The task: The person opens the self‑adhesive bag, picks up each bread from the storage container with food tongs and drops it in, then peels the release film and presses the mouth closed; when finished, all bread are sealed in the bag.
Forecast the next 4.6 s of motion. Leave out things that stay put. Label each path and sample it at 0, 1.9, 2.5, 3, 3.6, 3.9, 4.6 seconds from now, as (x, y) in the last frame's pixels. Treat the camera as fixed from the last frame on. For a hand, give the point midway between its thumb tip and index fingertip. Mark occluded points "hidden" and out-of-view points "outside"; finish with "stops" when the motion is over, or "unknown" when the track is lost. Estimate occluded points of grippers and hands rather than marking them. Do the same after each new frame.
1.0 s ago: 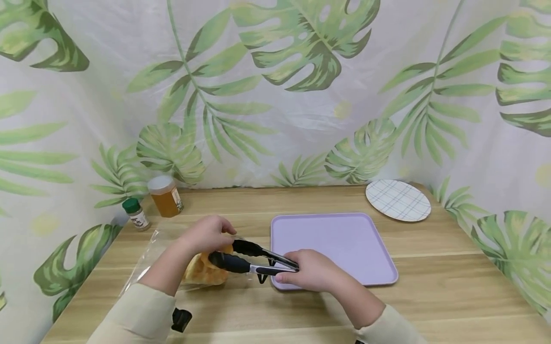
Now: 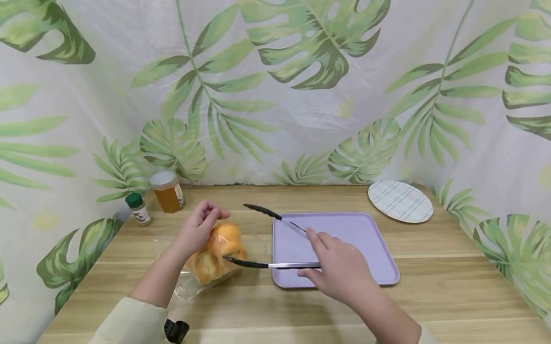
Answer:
black and steel food tongs: (280, 245) (430, 273) stops
clear plastic bag of bread rolls: (215, 256) (221, 253) (221, 253) (221, 252) (232, 244) (240, 237) (214, 250)
left hand: (210, 210) (209, 205) (205, 204) (194, 202) (180, 202) (179, 203) (186, 203)
right hand: (292, 249) (264, 262) (244, 255) (248, 241) (254, 228) (263, 211) (246, 256)

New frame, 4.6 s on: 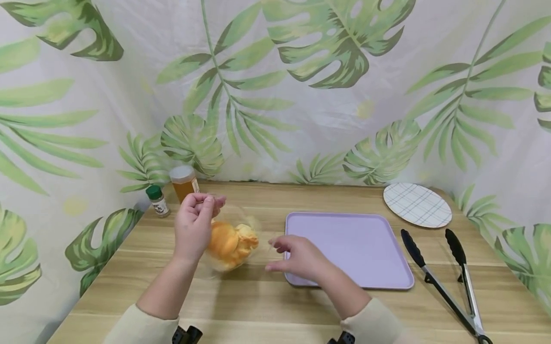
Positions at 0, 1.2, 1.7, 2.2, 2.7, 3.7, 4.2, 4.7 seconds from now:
clear plastic bag of bread rolls: (230, 244) (281, 217) (285, 226) (286, 235) (282, 257) (279, 259) (277, 268) (276, 269)
left hand: (204, 197) (217, 189) (229, 191) (238, 206) (237, 210) (243, 203) (251, 206) (250, 209)
right hand: (260, 251) (300, 193) (306, 200) (321, 200) (313, 217) (290, 206) (249, 206) (249, 205)

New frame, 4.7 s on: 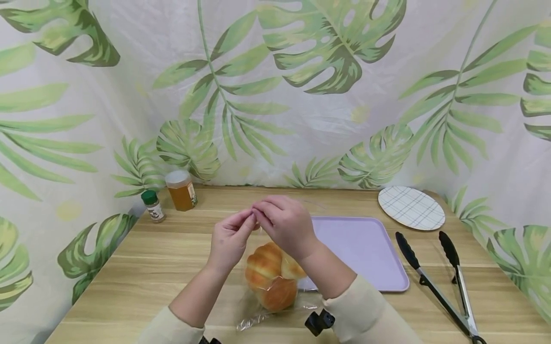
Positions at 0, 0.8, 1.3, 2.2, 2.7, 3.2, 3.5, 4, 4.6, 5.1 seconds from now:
clear plastic bag of bread rolls: (273, 272) (272, 274) (272, 274) (272, 272) (274, 268) (267, 267) (264, 266) (263, 267) (266, 268) (260, 266)
thin clear release film strip: hidden hidden hidden (266, 204) (283, 203) (317, 197) (333, 195) (349, 199) (360, 207) (394, 233)
left hand: (246, 212) (247, 211) (247, 210) (244, 210) (234, 208) (222, 206) stops
right hand: (245, 208) (247, 208) (249, 208) (260, 203) (289, 193) (330, 187) (354, 184) (389, 187) (411, 193) (391, 207)

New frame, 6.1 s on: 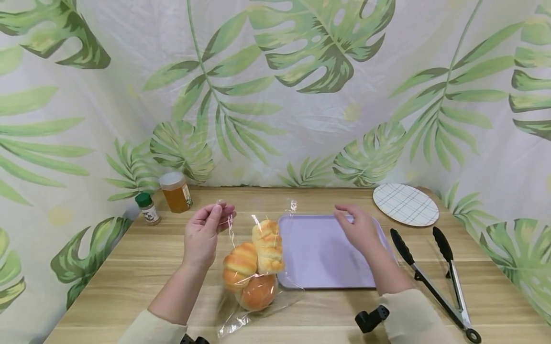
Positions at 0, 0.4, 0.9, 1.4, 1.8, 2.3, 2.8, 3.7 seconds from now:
clear plastic bag of bread rolls: (255, 266) (254, 265) (254, 265) (259, 266) (263, 267) (265, 267) (266, 268) hidden
left hand: (214, 204) (215, 205) (204, 207) (215, 217) (215, 220) stops
right hand: (325, 208) (278, 216) (276, 216) (279, 216) (286, 215) (291, 216) (293, 219) unknown

